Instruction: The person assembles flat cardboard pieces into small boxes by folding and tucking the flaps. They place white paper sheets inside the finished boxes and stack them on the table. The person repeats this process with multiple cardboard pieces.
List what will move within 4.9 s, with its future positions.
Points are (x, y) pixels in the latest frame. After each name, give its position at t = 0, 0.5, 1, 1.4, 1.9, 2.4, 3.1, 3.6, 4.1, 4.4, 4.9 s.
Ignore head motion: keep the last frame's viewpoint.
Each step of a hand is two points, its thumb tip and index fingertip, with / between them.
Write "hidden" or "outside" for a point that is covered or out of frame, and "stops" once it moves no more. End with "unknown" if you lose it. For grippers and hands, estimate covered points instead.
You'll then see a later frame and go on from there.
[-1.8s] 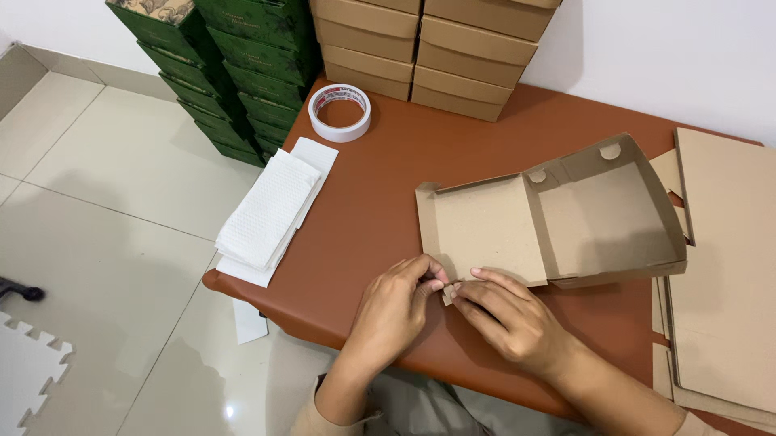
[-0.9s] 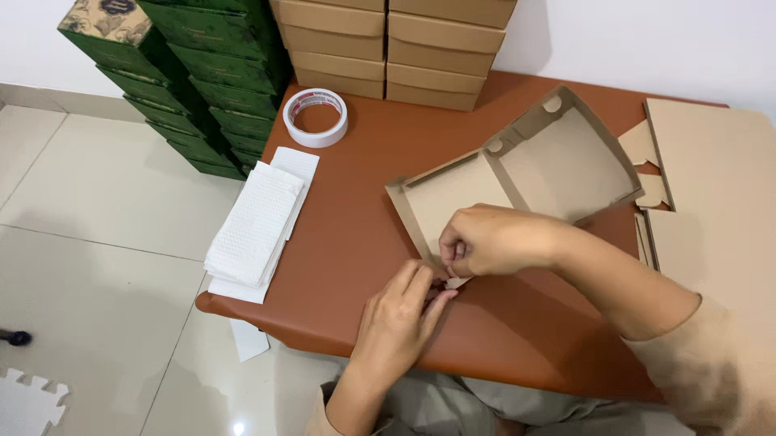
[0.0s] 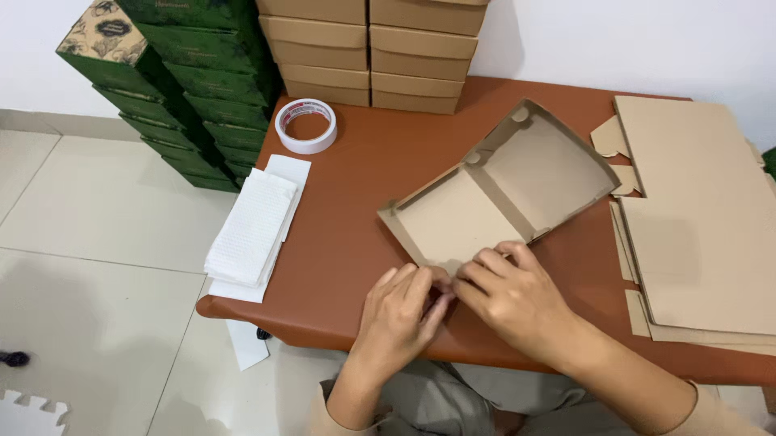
brown cardboard box with hinged lid: (500, 196) (509, 226) (541, 213) (534, 224) (521, 231) (524, 226) (506, 233) (508, 230) (518, 229) stops
left hand: (446, 290)/(442, 288) (443, 323)/(439, 310) (561, 331)/(580, 325) (565, 310)/(561, 301) (555, 316)/(554, 334) (593, 320)/(584, 340) (599, 331)/(588, 350) (599, 325)/(589, 342) (598, 339)/(590, 341) (584, 322)/(584, 335) (570, 306)/(594, 280)
right hand: (465, 275)/(462, 283) (559, 336)/(545, 324) (552, 340)/(570, 329) (600, 334)/(604, 338) (607, 332)/(606, 336) (610, 336)/(601, 326) (595, 332)/(586, 324) (581, 328)/(568, 327) (583, 329)/(580, 328) (590, 318)/(579, 324) (619, 329)/(600, 320)

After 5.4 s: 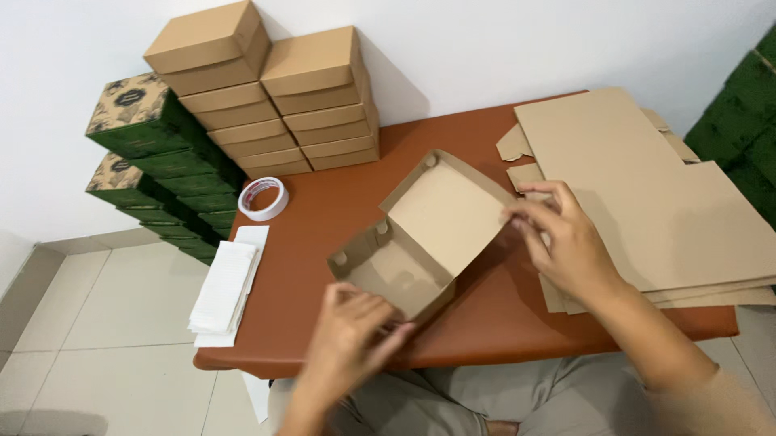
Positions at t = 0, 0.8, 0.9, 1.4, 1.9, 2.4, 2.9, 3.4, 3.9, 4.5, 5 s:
brown cardboard box with hinged lid: (422, 240) (425, 229) (423, 229) (424, 227) (423, 228) (404, 228) (404, 228) (404, 228) (403, 232) (406, 270) (402, 277)
white paper napkin: (223, 286) (223, 286) (223, 286) (219, 276) (202, 285) (269, 290) (377, 262) (378, 273) (348, 278) (348, 278) hidden
left hand: (414, 324)/(400, 323) (261, 287)/(265, 282) (238, 298)/(223, 286) (226, 305)/(225, 301) (191, 305)/(199, 305) (278, 287)/(292, 289) (358, 251)/(363, 232) (377, 239)/(386, 234) (354, 213)/(352, 206) (340, 260)/(349, 243) (353, 329)/(357, 297)
right hand: (522, 221)/(505, 220) (461, 208)/(458, 165) (460, 209)/(457, 165) (464, 208)/(461, 165) (463, 212)/(464, 159) (398, 272)/(391, 200) (428, 249)/(424, 242) (417, 244)/(414, 244) (445, 214)/(451, 186) (478, 246)/(443, 233) (470, 316)/(444, 283)

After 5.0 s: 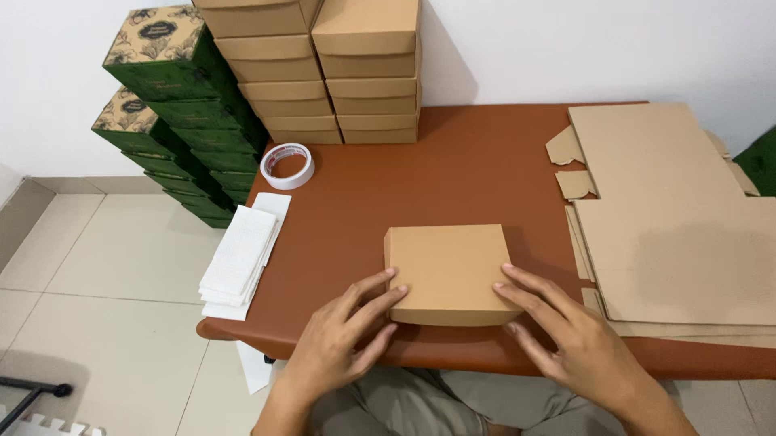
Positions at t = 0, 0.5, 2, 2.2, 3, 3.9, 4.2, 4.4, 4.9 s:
brown cardboard box with hinged lid: (451, 274) (446, 277) (444, 274) (442, 275) (441, 272) (439, 236) (415, 33) outside outside
left hand: (391, 322)/(403, 289) (380, 308)/(393, 292) (417, 317)/(393, 291) (408, 316)/(396, 283) (389, 309)/(387, 276) (355, 290)/(353, 231) (419, 311)/(412, 277) stops
right hand: (516, 325)/(497, 286) (507, 323)/(495, 294) (504, 322)/(494, 299) (497, 322)/(494, 302) (479, 338)/(493, 304) (483, 294)/(483, 291) (472, 91)/(484, 30) (415, 34)/outside (395, 15)/outside

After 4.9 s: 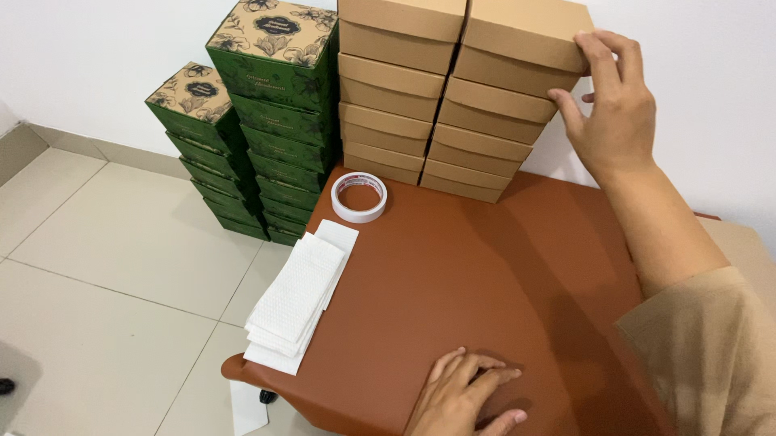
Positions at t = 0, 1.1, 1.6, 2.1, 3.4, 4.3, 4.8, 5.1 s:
flat die-cut cardboard blank: (746, 248) (746, 248) (746, 248) outside outside (623, 376) (585, 352) (597, 358)
left hand: (520, 416)/(516, 370) (516, 403)/(521, 347) (518, 412)/(525, 355) (516, 411)/(522, 353) (510, 405)/(512, 345) outside (451, 397)/(424, 369) (464, 407)/(498, 398)
right hand: (555, 93)/(576, 39) (680, 404)/(720, 368) (701, 424)/(726, 380) outside/(718, 387) outside outside (611, 433)/(610, 387) outside

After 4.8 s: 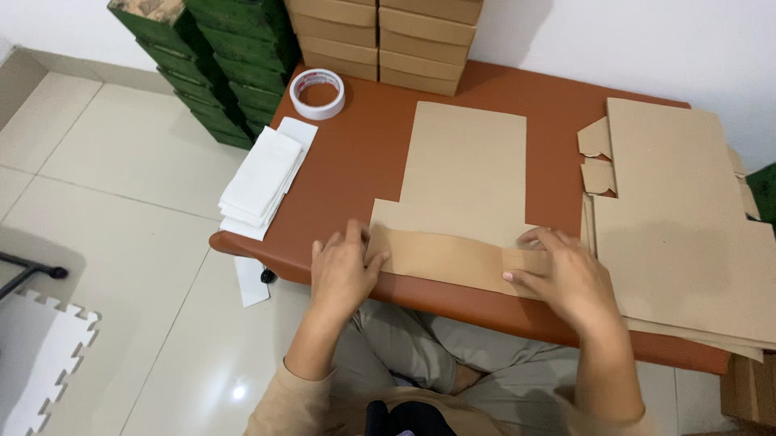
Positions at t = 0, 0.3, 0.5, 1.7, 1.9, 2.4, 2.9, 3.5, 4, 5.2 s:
flat die-cut cardboard blank: (461, 200) (459, 200) (456, 195) (464, 201) (459, 209) (459, 265) (466, 222) (449, 220) (438, 206) (455, 210)
left hand: (383, 256)/(364, 237) (389, 260)/(416, 253) (380, 252)/(405, 239) (414, 318)/(419, 233) (411, 323)/(420, 242) (359, 327)/(402, 307) (389, 231)/(374, 236) (381, 228)/(380, 200) (368, 230)/(370, 205) (375, 233)/(377, 194)
right hand: (510, 278)/(518, 246) (489, 303)/(466, 278) (472, 318)/(476, 277) (479, 317)/(500, 250) (481, 324)/(501, 255) (549, 349)/(514, 322) (528, 252)/(561, 214) (490, 257)/(502, 216) (363, 251)/(369, 206) (375, 263)/(374, 215)

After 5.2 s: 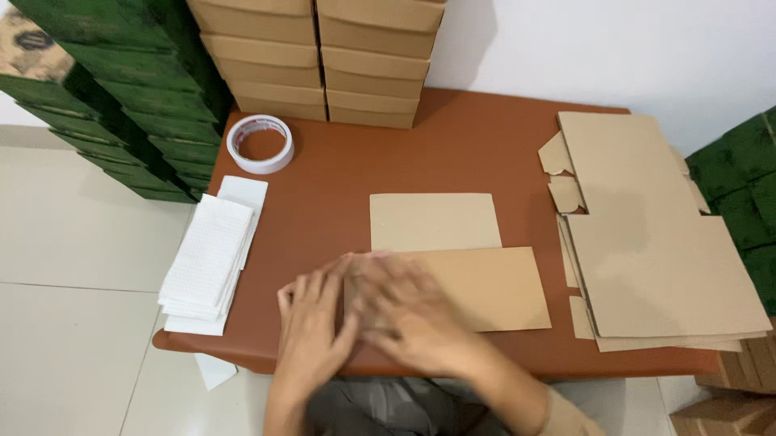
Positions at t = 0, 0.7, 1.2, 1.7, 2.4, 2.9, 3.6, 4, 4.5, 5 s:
flat die-cut cardboard blank: (443, 264) (443, 272) (441, 255) (443, 257) (452, 294) (451, 290) (450, 294) (449, 294) (453, 299) (451, 271)
left hand: (357, 304)/(351, 257) (429, 347)/(382, 257) (363, 282)/(405, 244) (438, 364)/(433, 297) (414, 386)/(428, 356) (412, 351)/(392, 345) (375, 344)/(379, 332) (368, 348)/(388, 347) (399, 384)/(392, 347) (415, 384)/(401, 303)
right hand: (360, 336)/(350, 278) (502, 334)/(489, 302) (473, 394)/(470, 322) (501, 335)/(494, 288) (497, 385)/(489, 355) (491, 353)/(490, 343) (404, 391)/(378, 352) (501, 396)/(481, 355) (535, 275)/(519, 251) (511, 224)/(507, 194)

